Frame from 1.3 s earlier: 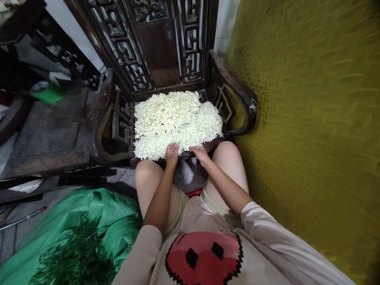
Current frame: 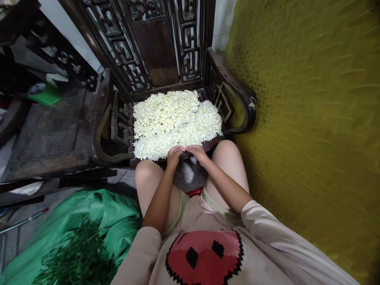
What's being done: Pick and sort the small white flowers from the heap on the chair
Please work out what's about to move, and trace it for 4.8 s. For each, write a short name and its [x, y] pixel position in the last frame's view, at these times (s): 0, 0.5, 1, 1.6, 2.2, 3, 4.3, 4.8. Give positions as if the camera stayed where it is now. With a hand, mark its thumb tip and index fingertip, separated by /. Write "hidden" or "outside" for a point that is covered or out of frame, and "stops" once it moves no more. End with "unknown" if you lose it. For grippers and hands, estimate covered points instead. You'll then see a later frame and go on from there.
small bunch of white flowers: [183, 149] [178, 151] [176, 150] [175, 150] [175, 150] [179, 150] [181, 149] [184, 149]

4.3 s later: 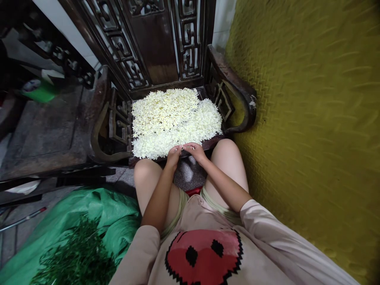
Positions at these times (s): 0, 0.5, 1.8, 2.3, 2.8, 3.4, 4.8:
small bunch of white flowers: [180, 148] [183, 148] [182, 148] [169, 150] [172, 149] [176, 148] [183, 157]
left hand: [182, 145]/[183, 148] [183, 146]/[182, 149] [183, 145]/[182, 150] [168, 141]/[168, 145] unknown
right hand: [184, 147]/[183, 147] [183, 149]/[183, 146] [184, 148]/[184, 149] [192, 142]/[194, 146] [187, 146]/[187, 149] [184, 147]/[183, 150] [184, 156]/[185, 157]

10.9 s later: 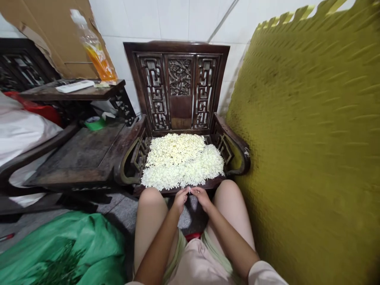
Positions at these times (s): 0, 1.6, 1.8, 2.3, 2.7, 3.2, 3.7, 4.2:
small bunch of white flowers: [189, 191] hidden [178, 183] [187, 193] [187, 190] [189, 187] stops
right hand: [190, 190]/[190, 190] [191, 178]/[192, 182] [197, 168]/[196, 171] [189, 194]/[190, 194] [186, 192]/[186, 194] [193, 187]/[193, 190] [194, 185]/[194, 189] [192, 186]/[190, 187]

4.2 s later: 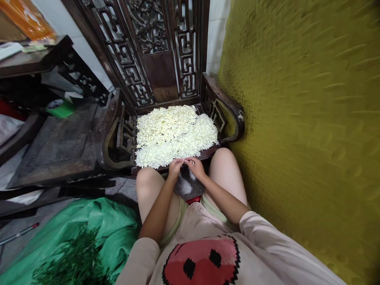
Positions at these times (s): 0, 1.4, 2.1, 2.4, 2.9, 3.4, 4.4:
small bunch of white flowers: [184, 161] [179, 161] [182, 162] [173, 161] [178, 162] [176, 161] [185, 161]
left hand: [185, 159]/[183, 162] [181, 156]/[180, 160] [183, 157]/[182, 160] [174, 153]/[173, 158] [183, 157]/[179, 159] [178, 157]/[177, 156] [187, 160]/[185, 160]

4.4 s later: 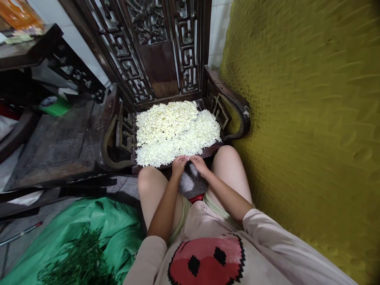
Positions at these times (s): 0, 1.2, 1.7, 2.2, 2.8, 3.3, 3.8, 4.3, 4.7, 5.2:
small bunch of white flowers: [186, 159] [165, 153] [186, 159] [167, 152] [195, 162] [193, 161] [187, 159] stops
left hand: [189, 158]/[187, 158] [163, 148]/[163, 148] [189, 158]/[188, 158] [169, 149]/[169, 148] [194, 163]/[195, 160] [193, 163]/[193, 161] [188, 160]/[188, 158] stops
right hand: [189, 157]/[188, 160] [191, 154]/[191, 160] [189, 156]/[189, 160] [192, 153]/[191, 159] [195, 149]/[191, 158] [195, 151]/[191, 158] [189, 158]/[189, 159] stops

